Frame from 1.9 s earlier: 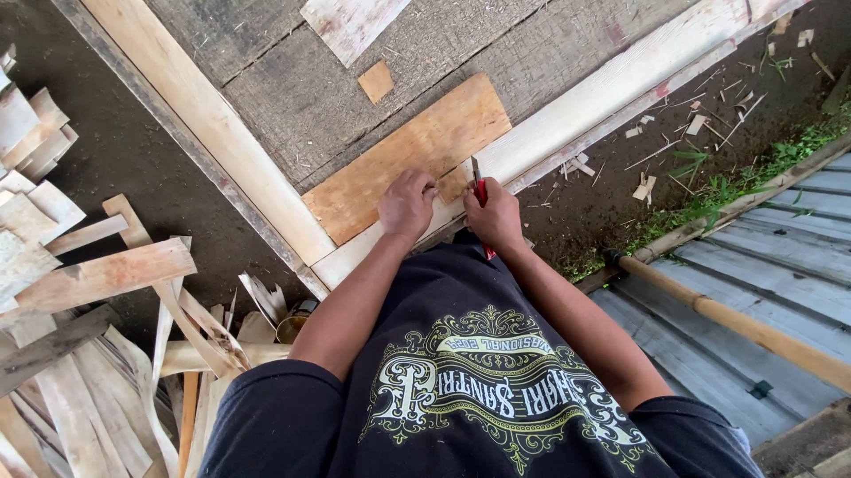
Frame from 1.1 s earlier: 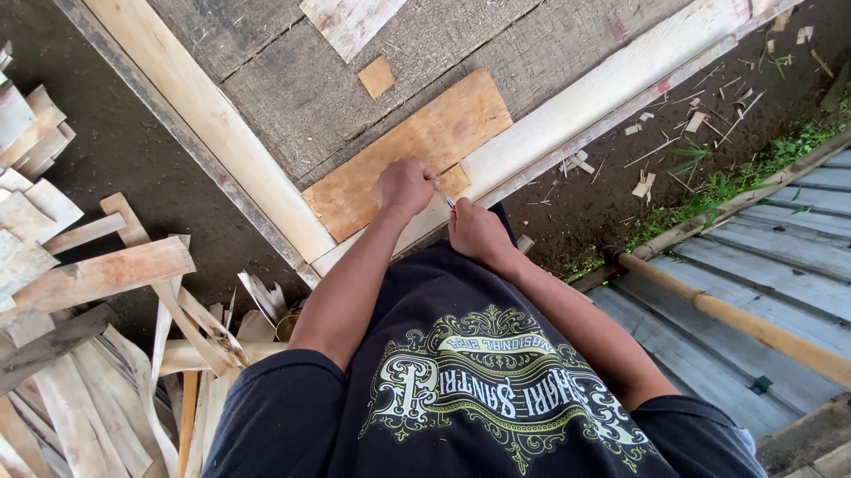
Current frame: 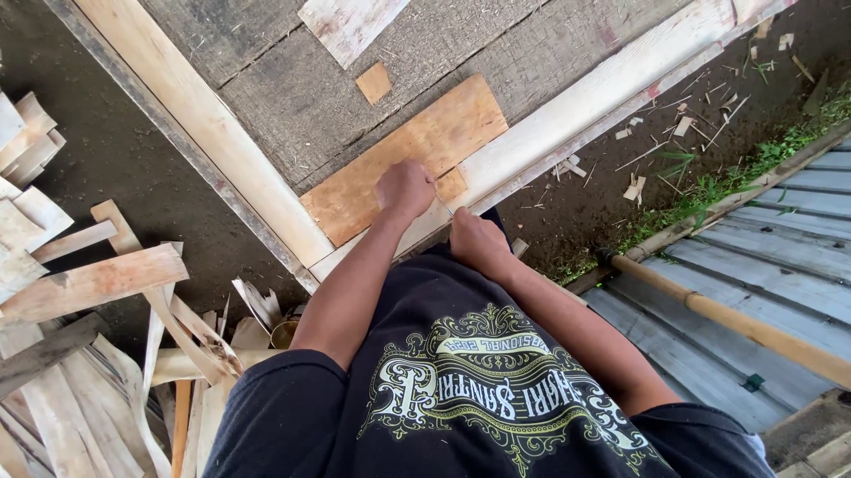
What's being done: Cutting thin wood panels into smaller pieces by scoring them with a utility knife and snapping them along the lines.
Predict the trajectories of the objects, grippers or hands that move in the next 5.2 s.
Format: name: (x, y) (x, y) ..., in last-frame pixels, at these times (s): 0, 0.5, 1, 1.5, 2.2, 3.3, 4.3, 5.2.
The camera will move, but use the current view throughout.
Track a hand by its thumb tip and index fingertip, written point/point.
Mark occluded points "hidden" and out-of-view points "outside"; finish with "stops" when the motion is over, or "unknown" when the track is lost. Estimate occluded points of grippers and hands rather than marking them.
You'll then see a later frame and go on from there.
small square orange veneer piece: (451, 185) (450, 185) (417, 158) (404, 110) stops
left hand: (420, 183)/(431, 194) (425, 186)/(431, 192) (428, 165)/(431, 161) (431, 202)/(410, 159) (430, 202)/(411, 157) (431, 205)/(411, 158) (433, 197)/(434, 173) (433, 200)/(433, 173)
right hand: (454, 228)/(461, 232) (461, 221)/(470, 229) (464, 209)/(469, 220) (446, 216)/(458, 221) (448, 216)/(456, 222) (452, 216)/(460, 221) (445, 218)/(454, 223) (456, 231)/(466, 234)

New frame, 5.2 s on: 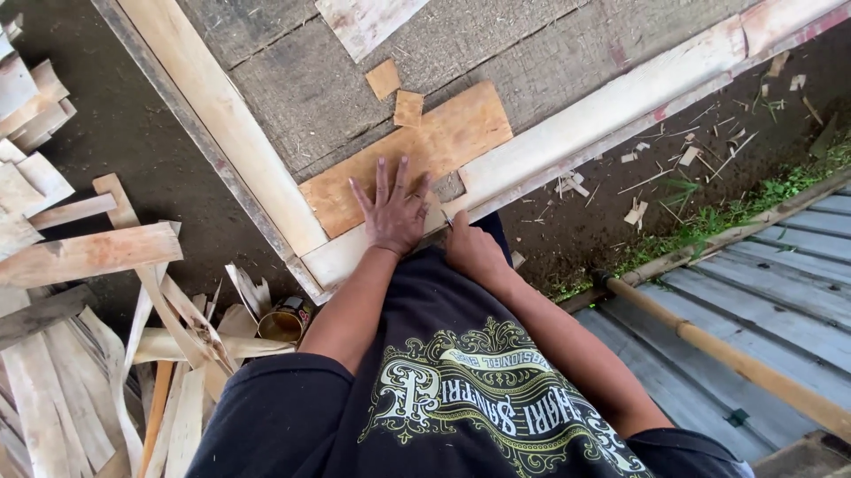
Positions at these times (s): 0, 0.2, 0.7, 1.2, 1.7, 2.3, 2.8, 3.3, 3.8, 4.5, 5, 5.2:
red utility knife: (451, 226) (449, 213) (444, 208) (441, 206) (443, 208) (446, 212) (453, 218) (447, 210) (450, 211) (468, 199) (472, 204) (476, 205)
left hand: (430, 200)/(432, 174) (431, 201)/(432, 174) (431, 199)/(431, 172) (431, 196)/(431, 171) (432, 199)/(437, 173) (429, 200)/(434, 174) (429, 201)/(434, 174) (432, 201)/(435, 174) (430, 203)/(434, 175) (431, 201)/(442, 184) (449, 200)/(440, 199) (430, 178)/(427, 187)
right hand: (450, 234)/(460, 237) (447, 220)/(456, 223) (443, 220)/(450, 220) (442, 220)/(449, 219) (444, 222)/(449, 224) (450, 228)/(455, 229) (453, 230)/(460, 232) (444, 219)/(455, 223) (445, 225)/(460, 227) (466, 208)/(474, 210) stops

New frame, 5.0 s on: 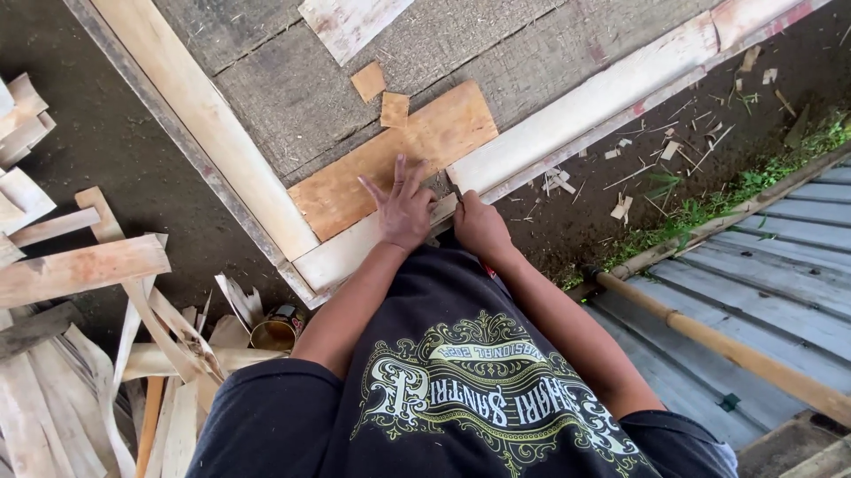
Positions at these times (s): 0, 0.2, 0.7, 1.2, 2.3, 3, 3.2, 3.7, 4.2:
red utility knife: (463, 203) (467, 204) (460, 201) (466, 197) (481, 181) (467, 178) stops
small square orange veneer piece: (395, 110) (395, 110) (395, 110) (402, 112) (442, 187) stops
left hand: (440, 199)/(431, 198) (421, 178)/(418, 188) (401, 151)/(370, 123) (400, 133)/(392, 123) (432, 202)/(439, 173) (438, 204)/(431, 172) (432, 204)/(431, 176) (428, 202)/(430, 200) (430, 194)/(432, 202)
right hand: (458, 205)/(466, 211) (462, 202)/(467, 211) (455, 197)/(459, 207) (457, 184)/(455, 195) (467, 180)/(470, 179) (445, 195)/(463, 182) stops

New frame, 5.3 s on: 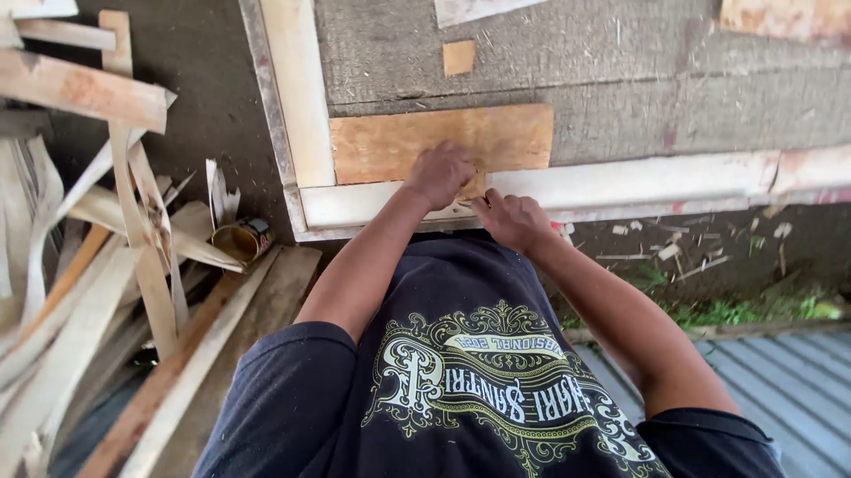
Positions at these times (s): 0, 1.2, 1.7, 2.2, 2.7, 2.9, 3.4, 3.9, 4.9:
red utility knife: (512, 212) (489, 191) (484, 190) hidden hidden hidden (489, 199) hidden hidden
left hand: (461, 187)/(461, 190) (461, 175)/(470, 179) (464, 183)/(469, 180) (472, 170)/(475, 175) (466, 183)/(475, 188) (465, 178)/(475, 184) (458, 171)/(468, 171) (458, 178)/(467, 173) (466, 170)/(473, 171)
right hand: (486, 214)/(485, 206) (490, 201)/(488, 188) (491, 200)/(490, 193) (485, 199)/(484, 193) (489, 205)/(487, 201) (499, 202)/(497, 199) (504, 206)/(504, 202) (487, 203)/(490, 198) (487, 208)/(488, 208)

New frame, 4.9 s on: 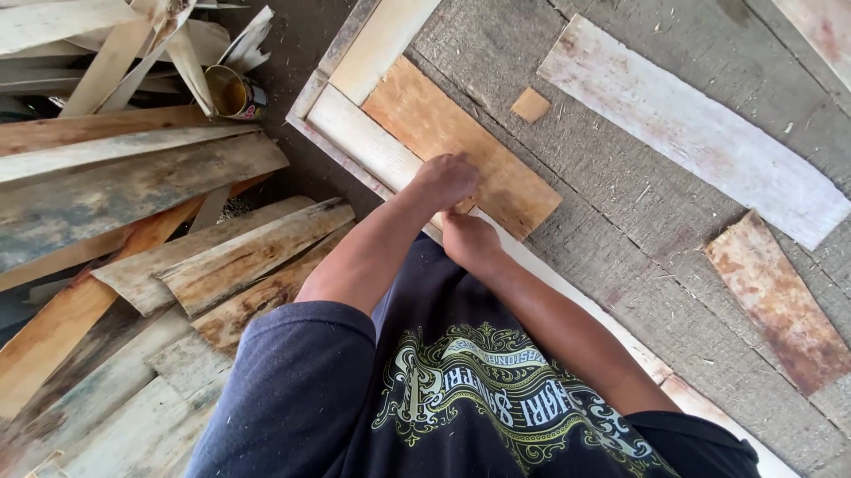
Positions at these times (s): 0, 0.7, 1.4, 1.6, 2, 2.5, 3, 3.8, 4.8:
red utility knife: hidden hidden (472, 231) (470, 229) (459, 218) (464, 246) (440, 244) (410, 249) (409, 243)
small square orange veneer piece: (465, 202) (463, 207) (464, 198) (498, 119) (495, 106) stops
left hand: (462, 186)/(466, 192) (460, 187)/(465, 191) (456, 213)/(467, 186) (478, 169)/(485, 125) (426, 193)/(436, 159) (428, 207)/(432, 165) (422, 203)/(436, 185) (422, 199)/(427, 186) (401, 183)/(409, 174)
right hand: (454, 224)/(454, 225) (462, 233)/(464, 231) (471, 239)/(478, 239) (468, 234)/(475, 238) (454, 223)/(466, 226) (439, 221)/(446, 231) (427, 214)/(429, 227) (421, 213)/(423, 222) (432, 219)/(426, 219)

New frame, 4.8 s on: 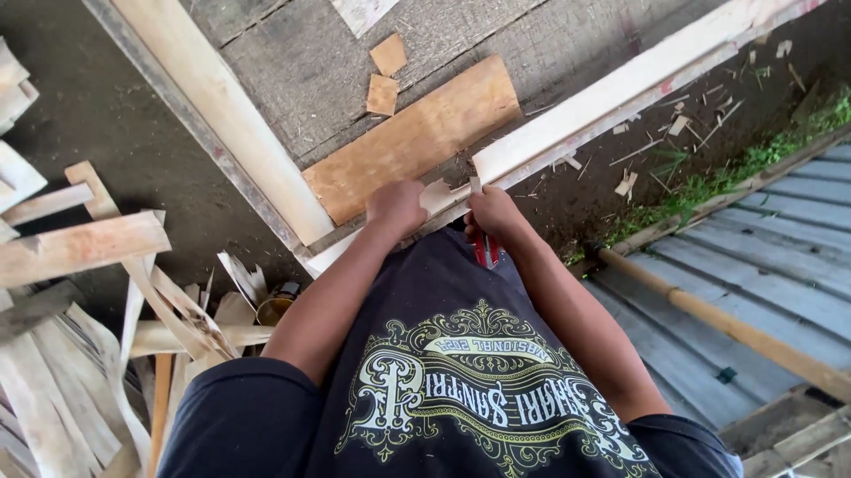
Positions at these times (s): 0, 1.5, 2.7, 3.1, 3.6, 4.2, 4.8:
red utility knife: (484, 230) (463, 243) (476, 239) (480, 237) (473, 208) (465, 173) (455, 166)
right hand: (470, 200)/(466, 204) (454, 205)/(450, 212) (455, 203)/(451, 212) (456, 209)/(464, 215) (447, 215)/(453, 223) (457, 179)/(463, 167) (446, 167)/(450, 162)

